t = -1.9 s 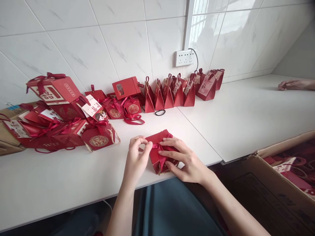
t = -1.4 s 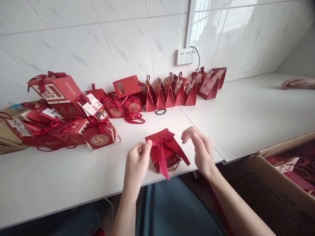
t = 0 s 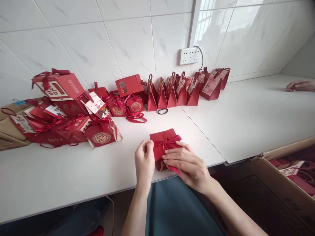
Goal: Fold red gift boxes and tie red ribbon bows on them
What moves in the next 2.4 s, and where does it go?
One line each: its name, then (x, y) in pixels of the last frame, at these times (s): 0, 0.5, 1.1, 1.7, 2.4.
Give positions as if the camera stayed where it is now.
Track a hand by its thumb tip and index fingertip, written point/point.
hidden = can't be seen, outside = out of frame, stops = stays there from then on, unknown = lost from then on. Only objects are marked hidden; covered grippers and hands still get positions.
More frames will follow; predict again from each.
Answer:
red gift box with ribbon and gold rope handles: (166, 149) (168, 150) (168, 149) (188, 153) (199, 153)
left hand: (151, 141)/(147, 154) (150, 139)/(148, 151) (165, 151)/(157, 136) (167, 153)/(167, 158) (185, 169)/(191, 177)
right hand: (171, 165)/(164, 164) (178, 184)/(174, 188) (173, 163)/(176, 125) (188, 167)/(216, 128) (197, 169)/(238, 130)

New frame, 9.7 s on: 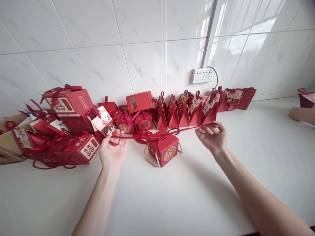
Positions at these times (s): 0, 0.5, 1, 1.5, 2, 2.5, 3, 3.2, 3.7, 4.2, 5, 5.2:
red gift box with ribbon and gold rope handles: (163, 148) (164, 149) (166, 151) (167, 150) (168, 149) (166, 150) (167, 149) (165, 151) stops
left hand: (114, 136)/(116, 138) (129, 135)/(130, 138) (141, 138)/(141, 138) (157, 141)/(149, 148) (147, 101)/(146, 116) (135, 91)/(150, 86) (104, 84)/(117, 101) (148, 105)/(142, 119) (167, 150)/(158, 147) (161, 141)/(160, 146) (158, 138)/(158, 143) (157, 137)/(158, 141)
right hand: (208, 122)/(214, 132) (185, 128)/(185, 131) (178, 136)/(182, 140) (161, 106)/(162, 113) (167, 101)/(163, 105) (165, 100)/(166, 97) (182, 93)/(173, 113) (168, 129)/(168, 132) (167, 143)/(169, 145) (171, 143)/(171, 143) (171, 140)/(173, 139) (170, 141)/(171, 139)

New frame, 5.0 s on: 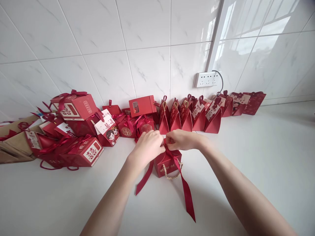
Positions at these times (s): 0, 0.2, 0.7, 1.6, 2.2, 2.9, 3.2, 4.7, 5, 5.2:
red gift box with ribbon and gold rope handles: (167, 161) (167, 160) (167, 162) (169, 163) (165, 166) (165, 180) (165, 179) (163, 186) (158, 186) (156, 187)
left hand: (159, 145)/(159, 150) (158, 144)/(158, 147) (162, 148)/(162, 148) (161, 140)/(158, 142) (156, 124)/(156, 122) (162, 118)/(161, 127) (159, 117)/(157, 129) (159, 112)/(164, 123) (151, 106)/(158, 114) (151, 106)/(159, 115)
right hand: (172, 148)/(174, 146) (171, 148)/(172, 146) (170, 149)/(171, 147) (170, 142)/(176, 150) (186, 102)/(190, 114) (167, 125)/(172, 127) (170, 124)/(176, 125) (170, 108)/(162, 117) (161, 138)/(156, 146) (174, 116)/(153, 130)

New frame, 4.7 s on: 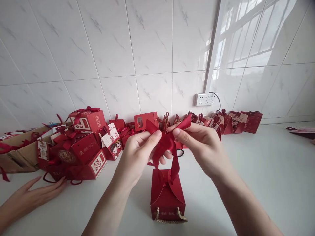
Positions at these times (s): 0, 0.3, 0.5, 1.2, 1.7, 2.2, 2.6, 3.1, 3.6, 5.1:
left hand: (164, 131)/(168, 140) (158, 126)/(163, 133) (158, 127)/(164, 134) (162, 138)/(167, 154) (164, 139)/(165, 153) (156, 136)/(157, 152) (136, 151)/(137, 160) (121, 184)/(119, 183) (152, 189)/(145, 195) (149, 194)/(141, 202)
right hand: (173, 130)/(167, 136) (166, 154)/(161, 161) (176, 137)/(159, 147) (161, 145)/(161, 139) (173, 144)/(164, 139) (164, 142)/(163, 136) (196, 143)/(202, 134) (225, 189)/(227, 176) (178, 179)/(186, 189) (192, 195)/(199, 202)

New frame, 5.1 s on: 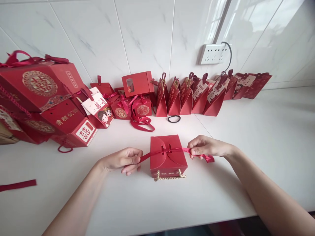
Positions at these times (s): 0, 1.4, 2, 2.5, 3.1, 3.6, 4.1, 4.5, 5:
left hand: (143, 158)/(136, 164) (138, 164)/(131, 166) (137, 165)/(132, 166) (138, 163)/(133, 166) (140, 163)/(133, 166) (143, 153)/(147, 165) (150, 159)/(145, 163) (149, 159)/(140, 163) (149, 151)/(150, 149)

